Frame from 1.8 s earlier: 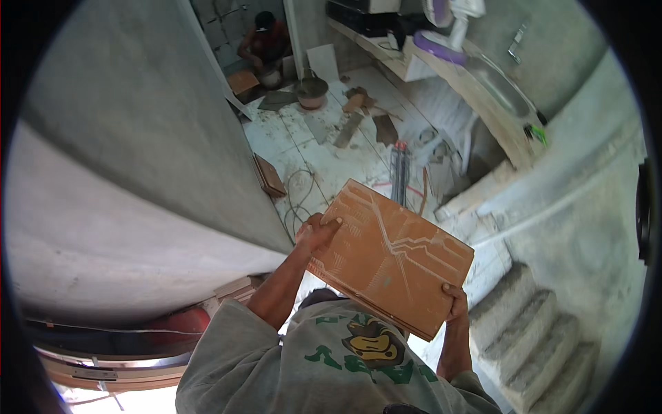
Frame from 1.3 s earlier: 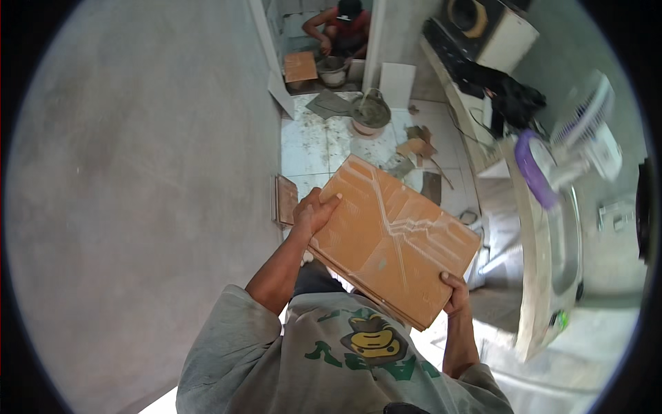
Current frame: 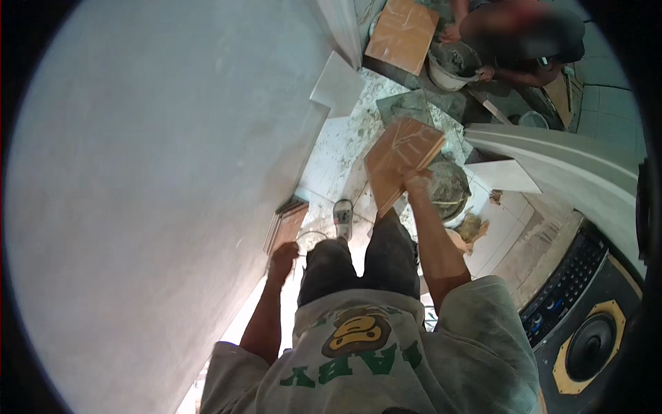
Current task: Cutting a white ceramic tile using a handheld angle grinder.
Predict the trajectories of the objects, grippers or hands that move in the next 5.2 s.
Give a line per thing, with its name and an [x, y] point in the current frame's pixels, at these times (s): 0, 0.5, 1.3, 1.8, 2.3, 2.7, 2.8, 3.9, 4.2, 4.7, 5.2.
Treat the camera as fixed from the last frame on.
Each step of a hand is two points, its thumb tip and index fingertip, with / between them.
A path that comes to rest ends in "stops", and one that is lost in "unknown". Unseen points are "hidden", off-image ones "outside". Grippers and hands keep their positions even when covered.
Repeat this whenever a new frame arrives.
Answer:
stack of brown-backed ceramic tiles: [401, 160] [369, 146] [332, 135] [323, 134] [315, 135] [317, 132] [319, 132] [323, 148] [323, 148] hidden hidden
left hand: [293, 250]/[296, 247] [328, 177]/[326, 177] [304, 168]/[304, 170] [291, 184]/[292, 185] [281, 201]/[283, 200] [287, 195]/[289, 195] [288, 195]/[290, 194] [237, 369]/[240, 364] [270, 387]/[274, 383] outside [226, 397]/[228, 396]
right hand: [405, 165]/[405, 171] [369, 134]/[374, 139] [331, 115]/[334, 118] [309, 121]/[316, 123] [290, 124]/[303, 124] [291, 126]/[304, 127] [295, 130]/[308, 128] [354, 264]/[359, 256] [253, 309]/[255, 303] [248, 392]/[246, 386] [216, 363]/[215, 358]

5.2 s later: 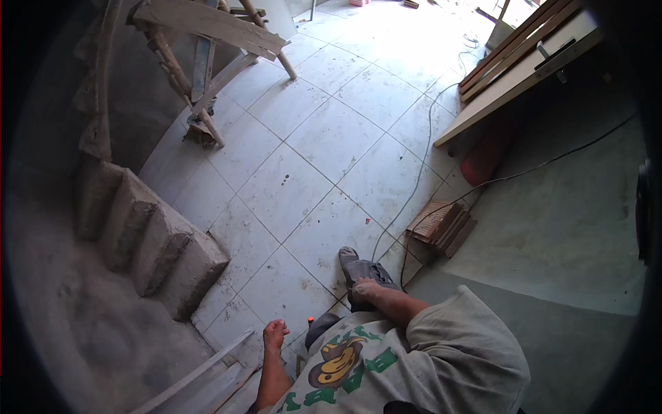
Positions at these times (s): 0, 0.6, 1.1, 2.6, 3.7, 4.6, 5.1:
red and black angle grinder: hidden hidden hidden [388, 27] [388, 27] [409, 9] [431, 14]
left hand: [264, 342]/[265, 341] [268, 67]/[267, 71] [333, 17]/[330, 20] outside [402, 7]/[400, 8] [405, 6]/[405, 7] [431, 7]/[429, 8]
right hand: [332, 301]/[336, 293] [326, 81]/[330, 85] [354, 42]/[355, 46] outside [397, 11]/[397, 12] [407, 1]/[406, 2] [432, 6]/[431, 7]

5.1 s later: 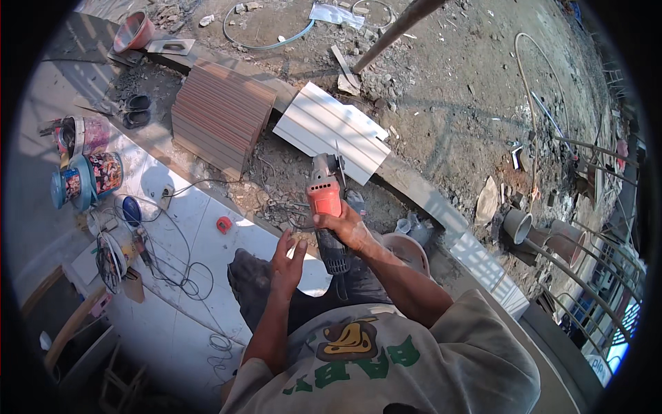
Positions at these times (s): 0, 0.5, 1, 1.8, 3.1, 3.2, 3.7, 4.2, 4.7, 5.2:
red and black angle grinder: [327, 210] [380, 197] [393, 195] [409, 156] [398, 159] stops
white tile with tan stripes: [329, 135] [329, 135] [329, 135] [329, 135] [344, 145] [344, 145] [346, 145] [349, 143] [353, 142] [355, 141]
left hand: [304, 244]/[286, 231] [390, 212]/[391, 213] [411, 203]/[401, 204] [381, 149]/[374, 148] [357, 150]/[353, 156] stops
right hand: [316, 224]/[318, 215] [404, 183]/[384, 181] [407, 180]/[401, 183] [413, 145]/[409, 145] [404, 146]/[404, 146] stops

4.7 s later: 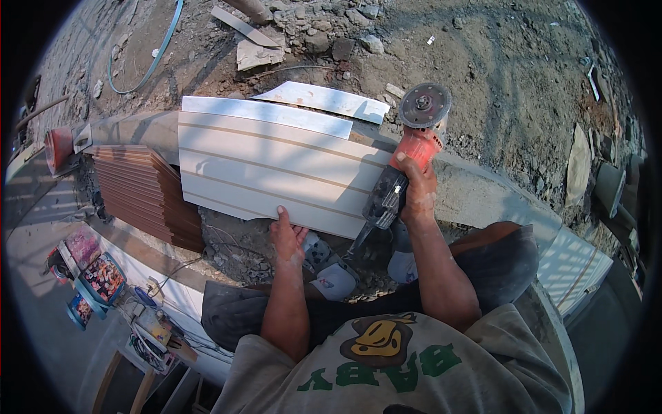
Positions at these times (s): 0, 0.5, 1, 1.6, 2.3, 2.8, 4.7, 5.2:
red and black angle grinder: [411, 157] [411, 158] [408, 166] [400, 174] [391, 221] [421, 251] [412, 174] [384, 160]
left hand: [279, 205]/[288, 211] [278, 207]/[286, 213] [275, 212]/[287, 215] [263, 230]/[242, 239] [375, 312]/[394, 280] [395, 344]/[404, 310] [280, 192]/[223, 181] [258, 184]/[207, 180]
right hand: [401, 158]/[405, 150] [401, 157]/[405, 150] [397, 164]/[399, 157] [384, 180]/[393, 165] [443, 209]/[373, 189] [478, 245]/[393, 205] [417, 203]/[428, 161] [395, 189]/[401, 146]

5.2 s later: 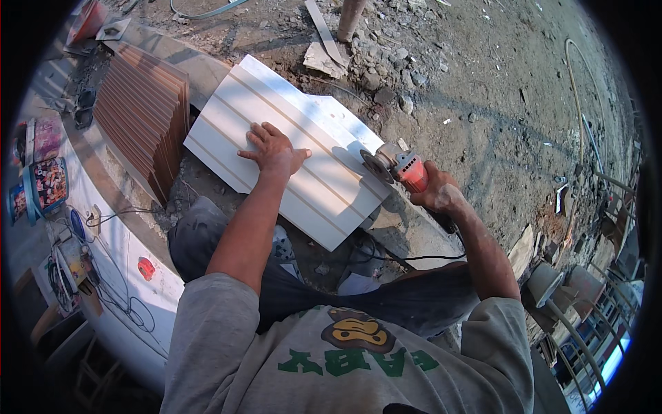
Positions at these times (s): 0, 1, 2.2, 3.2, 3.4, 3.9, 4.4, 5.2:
red and black angle grinder: [414, 178] [375, 147] [233, 49] [404, 140] [412, 145] [439, 167] [387, 177] [251, 156]
white tile with tan stripes: [287, 157] [287, 157] [287, 157] [283, 156] [286, 161] [274, 174] [205, 219] [131, 286]
left hand: [306, 154]/[262, 127] [292, 150]/[249, 123] [274, 153]/[234, 127] [254, 180]/[257, 191] [256, 186]/[260, 198] [228, 211]/[239, 214] [163, 266]/[181, 259] [110, 311]/[123, 310]
right hand: [417, 198]/[426, 175] [381, 166]/[387, 142] [228, 69]/[244, 49] [392, 149]/[398, 134] [401, 156]/[406, 139] [427, 174]/[430, 159] [376, 181]/[376, 176] [238, 163]/[254, 161]

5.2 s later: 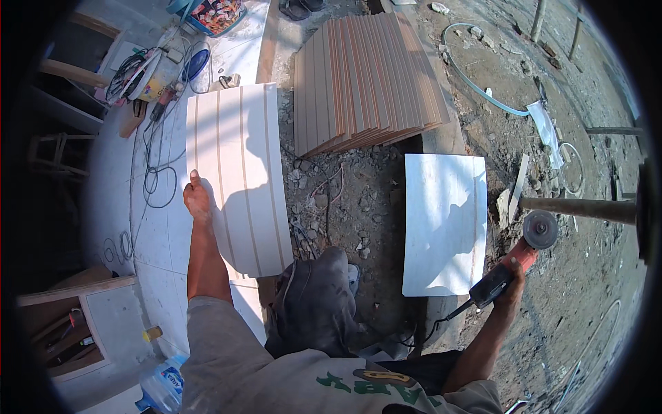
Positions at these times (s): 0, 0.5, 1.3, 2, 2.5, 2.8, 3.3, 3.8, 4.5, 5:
red and black angle grinder: [517, 261] [501, 262] [497, 271] [511, 229] [503, 225] [507, 213] [496, 201] [502, 195] [506, 191] [509, 196]
white tile with tan stripes: [238, 180] [346, 104] [362, 110] [344, 92] stops
left hand: [192, 169]/[200, 184] [311, 100]/[293, 96] [334, 86]/[340, 93] [501, 261]/[493, 262] [497, 277]/[492, 245] [470, 244]/[457, 205] [460, 207]/[438, 193] [472, 208]/[461, 195] stops
right hand: [515, 259]/[506, 259] [496, 261]/[492, 261] [496, 273]/[482, 270] [519, 229]/[491, 216] [479, 249]/[489, 240] [495, 241]/[504, 226] [489, 219]/[494, 213] [497, 214]/[499, 206] [499, 211]/[499, 206] [502, 213]/[502, 208]

